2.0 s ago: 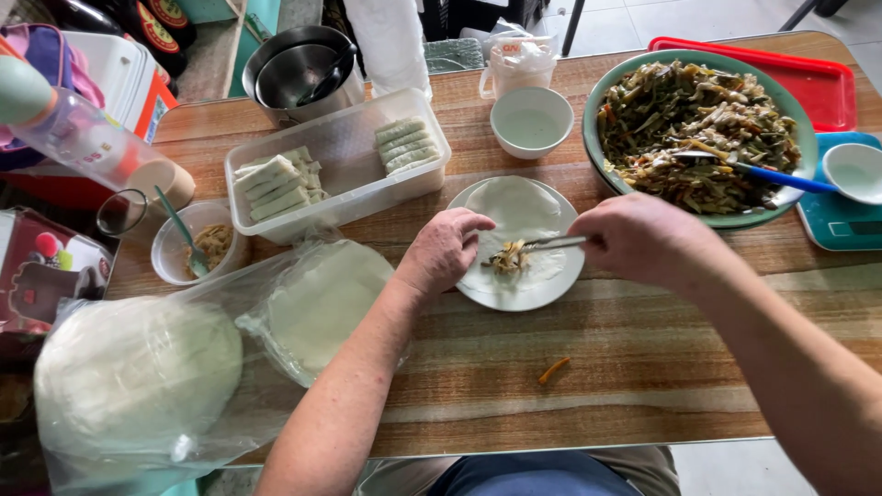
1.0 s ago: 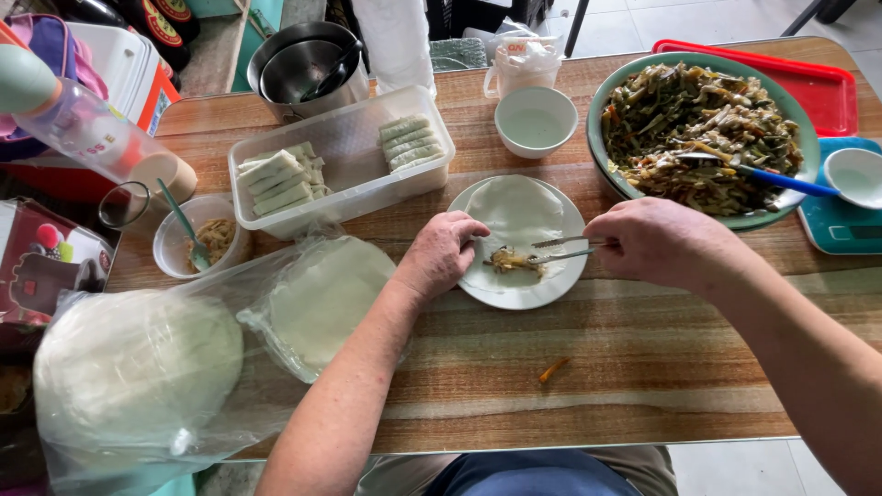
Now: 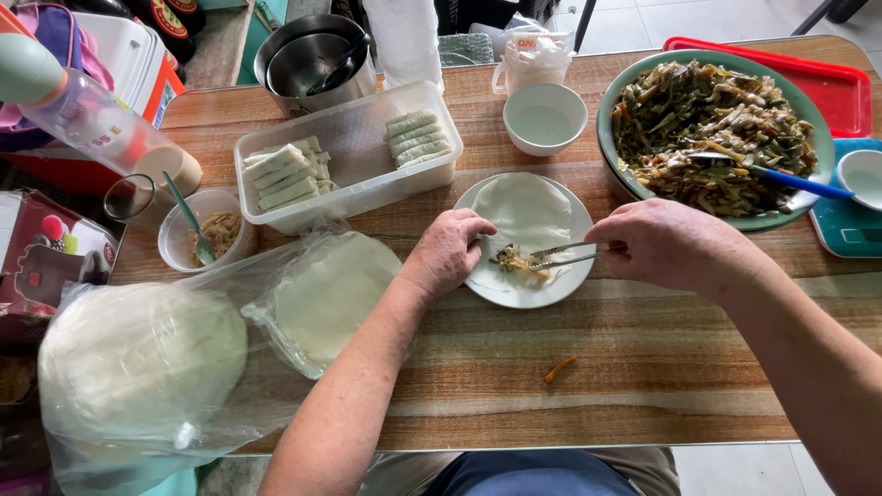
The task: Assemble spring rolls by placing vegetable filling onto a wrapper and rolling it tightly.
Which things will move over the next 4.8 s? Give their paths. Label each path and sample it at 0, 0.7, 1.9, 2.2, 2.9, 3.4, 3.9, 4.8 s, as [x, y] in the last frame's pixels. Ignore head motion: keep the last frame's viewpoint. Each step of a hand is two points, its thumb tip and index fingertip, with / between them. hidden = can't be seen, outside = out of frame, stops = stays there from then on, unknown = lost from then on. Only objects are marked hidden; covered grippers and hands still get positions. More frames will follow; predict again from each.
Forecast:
metal tongs: [579, 252] [572, 224] [571, 230] [554, 240] [604, 201] [760, 108] [575, 253] [560, 236]
left hand: [479, 244]/[492, 232] [477, 246]/[490, 232] [480, 247]/[493, 230] [477, 247]/[493, 229] [477, 249]/[493, 230] [488, 274]/[498, 223] [488, 282]/[495, 226] [488, 284]/[495, 229]
right hand: [603, 259]/[586, 242] [595, 230]/[584, 221] [590, 238]/[580, 229] [573, 247]/[561, 234] [635, 209]/[620, 196] [783, 120]/[782, 104] [604, 263]/[583, 245] [589, 245]/[571, 230]

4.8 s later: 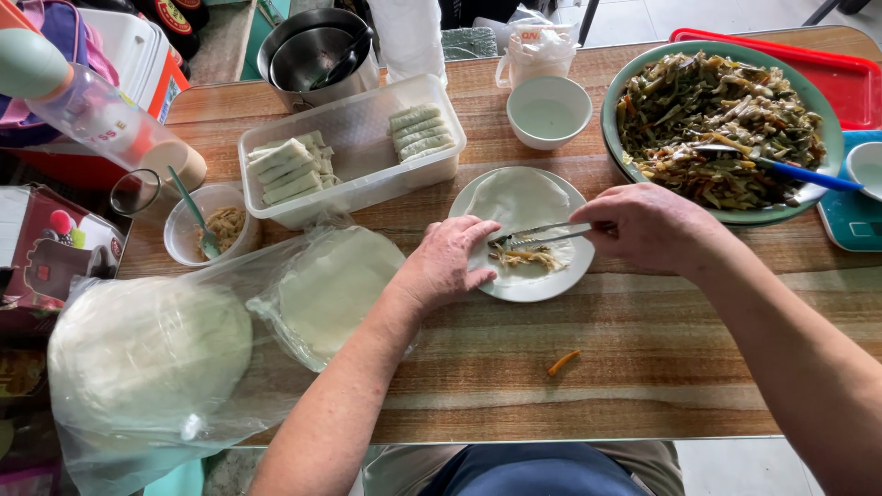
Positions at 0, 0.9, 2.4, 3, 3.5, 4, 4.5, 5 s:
metal tongs: [562, 230] [582, 246] [771, 118] stops
white plate: [522, 234] [522, 234] [522, 234] [539, 236] [545, 234] [567, 244] [562, 250] [562, 250]
spring roll wrapper: [522, 226] [522, 226] [522, 226] [537, 227] [540, 227] [566, 244] stops
left hand: [491, 279]/[497, 224] [491, 278]/[495, 225] [527, 276]/[529, 257] [494, 246]/[508, 234] [497, 251]/[512, 247] [495, 219]/[527, 202] [477, 250]/[487, 237] [501, 272]/[515, 256]
right hand: [592, 240]/[574, 224] [617, 253]/[597, 239] [562, 236]/[544, 220] [581, 266]/[566, 243] [563, 269]/[543, 250] [583, 321]/[565, 297] [553, 275]/[530, 265] [551, 253]/[533, 252]

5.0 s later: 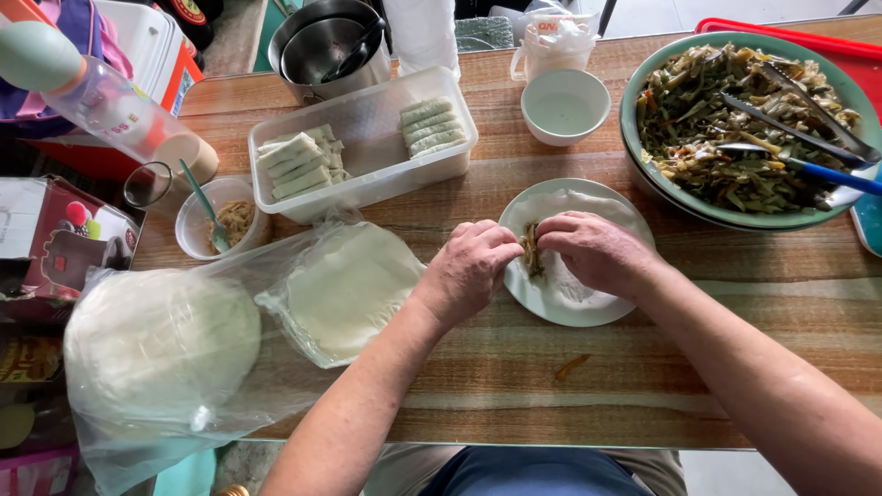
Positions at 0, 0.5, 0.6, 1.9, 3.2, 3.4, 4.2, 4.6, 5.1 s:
white plate: [576, 252] [576, 252] [576, 252] [576, 252] [576, 252] [576, 252] [576, 252] [576, 252] [554, 260]
spring roll wrapper: [580, 244] [573, 244] [573, 243] [571, 227] [551, 242] [552, 243] [548, 254] [551, 257] [557, 252]
portion of vegetable filling: [531, 248] [528, 252] [529, 238] [530, 226] [502, 253] [501, 254] [500, 259] [516, 274] [536, 291]
left hand: [507, 271]/[522, 255] [522, 275]/[529, 269] [532, 287]/[534, 277] [560, 275]/[570, 257] [544, 347]/[538, 282] [537, 270]/[541, 241] [497, 242]/[514, 233] [497, 260]/[513, 251] [538, 282]/[521, 252]
right hand: [559, 252]/[541, 251] [575, 295]/[578, 293] [575, 294]/[576, 289] [604, 244]/[602, 228] [601, 255]/[611, 217] [591, 244]/[593, 210] [572, 228]/[561, 219] [605, 246]/[571, 236] [571, 216]/[597, 198]

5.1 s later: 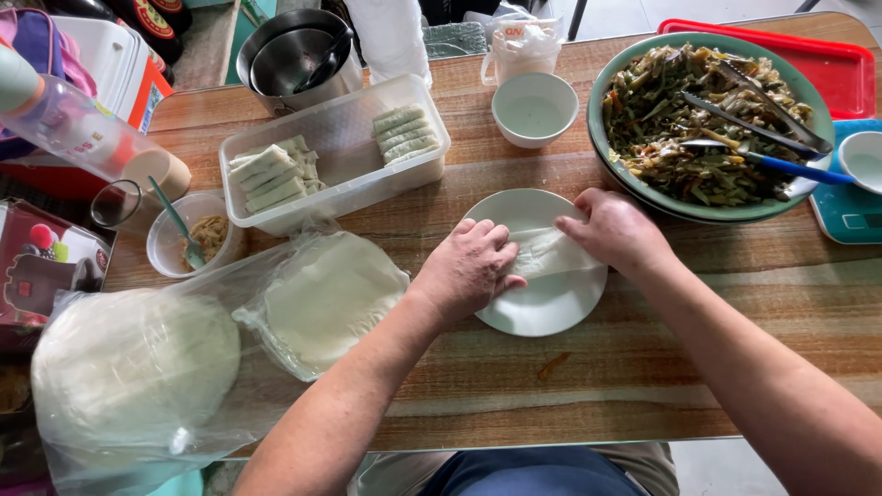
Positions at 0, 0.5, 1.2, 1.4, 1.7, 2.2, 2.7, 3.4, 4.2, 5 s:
portion of vegetable filling: [522, 293] [542, 309] [539, 307] [539, 304] [540, 302] [539, 303] [543, 302] hidden hidden hidden
left hand: [523, 284]/[505, 254] [516, 297]/[530, 286] [514, 255]/[524, 233] [515, 249]/[524, 225] [522, 308]/[533, 284] [512, 329]/[532, 296] [522, 295]/[515, 295] [523, 280]/[520, 274] [529, 307]/[543, 280] [530, 293]/[543, 291]
right hand: [553, 217]/[579, 200] [520, 220]/[500, 199] [554, 229]/[544, 221] [551, 229]/[540, 218] [556, 306]/[544, 286] [563, 319]/[532, 285] [549, 328]/[541, 292] [550, 302]/[542, 293] [558, 284]/[553, 276] [552, 301]/[546, 289]

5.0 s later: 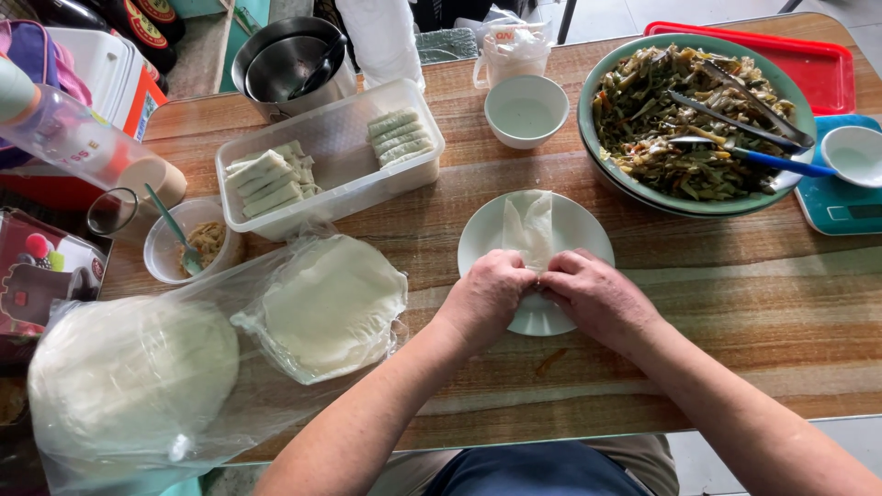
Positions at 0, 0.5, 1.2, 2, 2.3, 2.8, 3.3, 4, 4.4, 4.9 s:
left hand: [522, 290]/[535, 287] [510, 291]/[515, 282] [515, 290]/[523, 283] [525, 295]/[533, 289] [522, 297]/[530, 292] [520, 293]/[528, 287] [528, 291]/[537, 286] [521, 287]/[529, 284] stops
right hand: [544, 297]/[537, 285] [554, 292]/[542, 281] [549, 279]/[541, 276] [489, 130]/[514, 126] [493, 112]/[527, 124] [506, 181]/[517, 201] [533, 194]/[532, 196] [489, 193]/[496, 211] [531, 205]/[529, 209] [542, 285]/[538, 279]

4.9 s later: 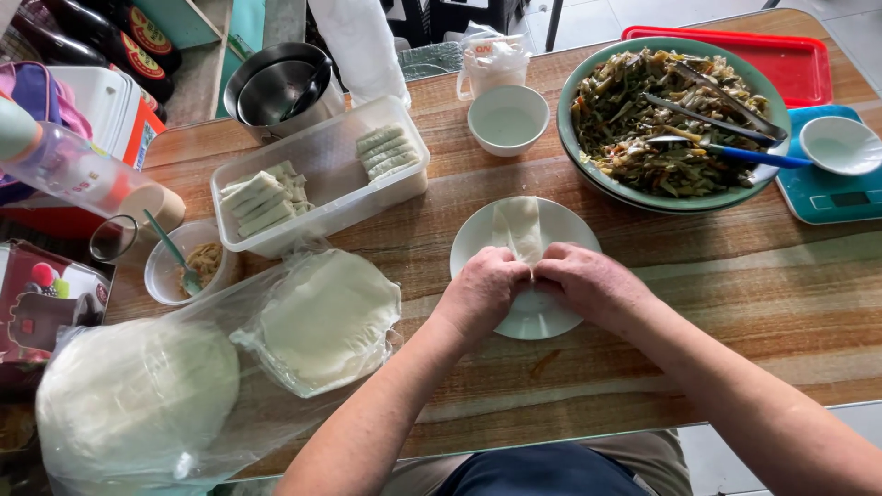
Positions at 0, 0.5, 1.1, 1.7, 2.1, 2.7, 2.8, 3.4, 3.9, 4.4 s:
left hand: [521, 281]/[526, 282] [525, 276]/[524, 271] [508, 266]/[515, 264] [495, 277]/[504, 273] [510, 276]/[516, 275] [525, 277]/[530, 266] [524, 277]/[527, 271] [511, 274]/[515, 274] [509, 282]/[515, 280] [509, 288]/[520, 283]
right hand: [538, 288]/[533, 281] [542, 282]/[536, 277] [538, 285]/[529, 274] [538, 273]/[532, 267] [556, 243]/[548, 234] [543, 291]/[532, 278] [542, 285]/[533, 278] [559, 282]/[526, 273] [544, 260]/[537, 264] [549, 241]/[543, 231]

